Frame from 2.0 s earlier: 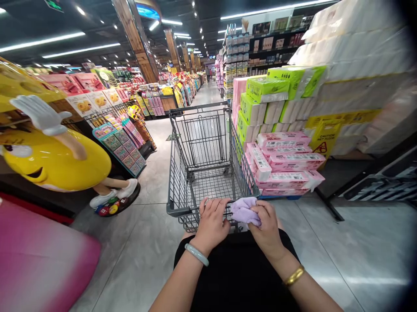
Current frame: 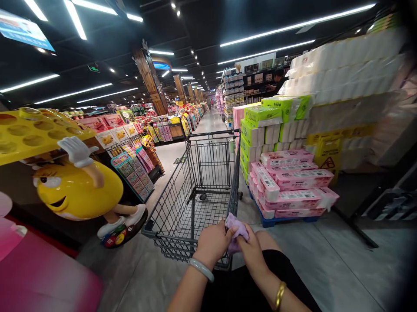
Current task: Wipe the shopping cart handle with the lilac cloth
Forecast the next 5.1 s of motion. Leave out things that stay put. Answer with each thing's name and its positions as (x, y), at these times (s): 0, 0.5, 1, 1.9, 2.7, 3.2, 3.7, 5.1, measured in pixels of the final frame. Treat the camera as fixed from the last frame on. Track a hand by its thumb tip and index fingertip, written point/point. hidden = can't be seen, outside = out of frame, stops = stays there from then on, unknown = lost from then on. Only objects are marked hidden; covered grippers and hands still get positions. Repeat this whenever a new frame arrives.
lilac cloth: (236, 231) (233, 232) (228, 230) (233, 209) (235, 203) (234, 203) (235, 202) (243, 186)
dark grey wire shopping cart: (201, 197) (201, 200) (202, 199) (207, 189) (208, 186) (206, 188) stops
left hand: (235, 227)/(225, 229) (230, 232)/(219, 232) (225, 237)/(215, 235) (231, 196)/(227, 190) (229, 199)/(226, 198) (226, 202)/(224, 202) (227, 205)/(225, 204) (233, 199)/(234, 192)
right hand: (237, 234)/(235, 224) (235, 238)/(234, 222) (230, 234)/(228, 218) (232, 219)/(233, 204) (234, 213)/(234, 198) (232, 212)/(233, 197) (233, 203)/(235, 198) (241, 191)/(243, 185)

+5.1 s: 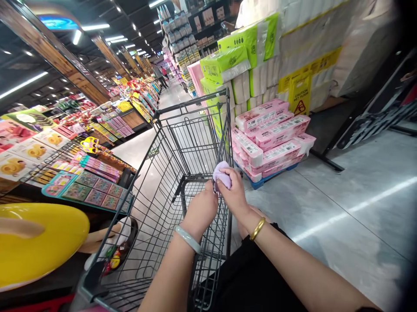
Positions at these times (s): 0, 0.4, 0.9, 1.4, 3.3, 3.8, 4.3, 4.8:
lilac cloth: (222, 175) (226, 174) (222, 174) (227, 170) hidden (231, 151) (228, 170) (225, 193)
dark grey wire shopping cart: (176, 198) (177, 198) (177, 200) (176, 203) (170, 205) (168, 204) (167, 205) (165, 207)
left hand: (214, 196)/(213, 185) (216, 198)/(213, 186) (216, 199)/(214, 188) (216, 199)/(213, 188) (215, 205)/(213, 193) stops
right hand: (221, 182)/(221, 173) (223, 180)/(224, 172) (221, 178)/(222, 170) (224, 172)/(225, 165) unknown

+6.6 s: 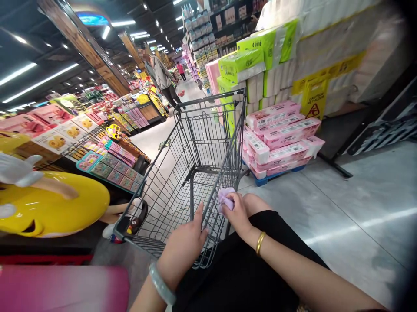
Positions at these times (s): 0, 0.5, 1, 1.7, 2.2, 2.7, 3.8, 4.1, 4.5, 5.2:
lilac cloth: (225, 199) (217, 212) (217, 241) (204, 216) (211, 233) (210, 236) (193, 221) (187, 224) (184, 210) (182, 206)
dark grey wire shopping cart: (192, 175) (191, 179) (188, 185) (185, 186) (183, 189) (185, 190) (180, 192) (181, 191) stops
left hand: (206, 227)/(201, 202) (200, 233)/(199, 220) (199, 237)/(199, 226) (196, 237)/(198, 227) (194, 241)/(200, 226) (194, 239)/(199, 226) (180, 239)/(179, 228) (173, 237)/(171, 224) (178, 229)/(178, 209) (168, 234)/(171, 216)
right hand: (224, 205)/(225, 199) (217, 220)/(220, 200) (221, 233)/(215, 222) (213, 231)/(204, 217) (216, 241)/(209, 227) (216, 244)/(206, 232) (201, 229)/(190, 219) (196, 228)/(183, 219) (195, 219)/(181, 212) (192, 219)/(175, 213)

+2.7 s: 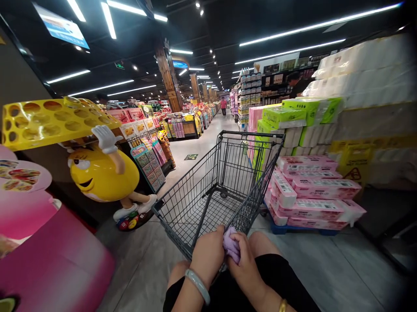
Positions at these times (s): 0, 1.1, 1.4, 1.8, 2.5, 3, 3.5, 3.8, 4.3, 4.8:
lilac cloth: (231, 244) (219, 225) (215, 224) (215, 212) (216, 207) (220, 212) (234, 199) (236, 198) (231, 209) (253, 204)
left hand: (218, 240)/(223, 232) (206, 234)/(206, 226) (201, 229)/(200, 220) (206, 226)/(208, 209) (197, 226)/(202, 213) (197, 225)/(201, 213) (208, 224)/(213, 209) (206, 225)/(211, 210) (220, 222)/(225, 209) (232, 226)/(236, 205)
right hand: (234, 255)/(230, 238) (223, 236)/(217, 221) (220, 232)/(214, 218) (221, 224)/(214, 211) (220, 222)/(210, 210) (224, 223)/(213, 211) (235, 211)/(227, 200) (237, 211)/(229, 200) (241, 217)/(229, 206) (253, 214)/(250, 200)

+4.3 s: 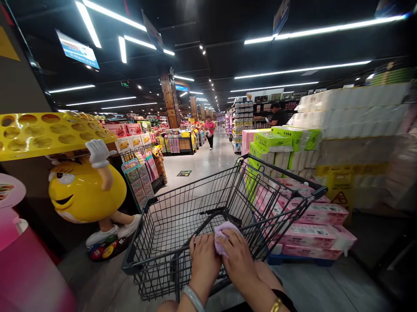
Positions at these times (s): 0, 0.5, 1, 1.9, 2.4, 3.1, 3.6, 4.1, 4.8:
lilac cloth: (225, 237) (247, 232) (248, 233) (247, 231) (261, 232) (263, 232) (275, 225) (254, 231) (256, 227)
left hand: (213, 252)/(218, 237) (226, 257)/(230, 232) (227, 256)/(232, 235) (226, 256)/(231, 236) (246, 248)/(246, 231) (243, 249)/(245, 230) (238, 250)/(244, 230) (224, 245)/(232, 230) (238, 242)/(243, 224)
right hand: (235, 247)/(223, 233) (248, 243)/(244, 227) (253, 247)/(246, 230) (255, 243)/(248, 225) (266, 244)/(258, 228) (269, 245)/(263, 230) (274, 238)/(270, 223) (265, 241)/(252, 225) (264, 238)/(251, 224)

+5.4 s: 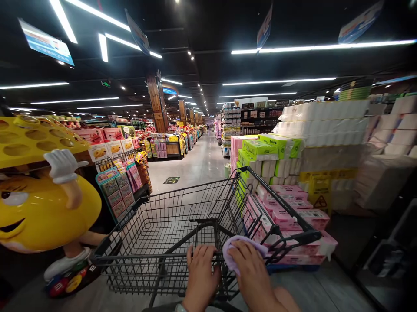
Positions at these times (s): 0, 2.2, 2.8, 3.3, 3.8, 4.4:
lilac cloth: (240, 251) hidden (233, 291) (231, 272) (239, 269) (236, 275)
dark grey wire shopping cart: (202, 236) hidden hidden (189, 251) (188, 259) (191, 258)
right hand: (245, 268)/(229, 251) outside outside/(241, 305) (239, 283)/(239, 283) (242, 265)/(242, 265) (245, 285)/(239, 283)

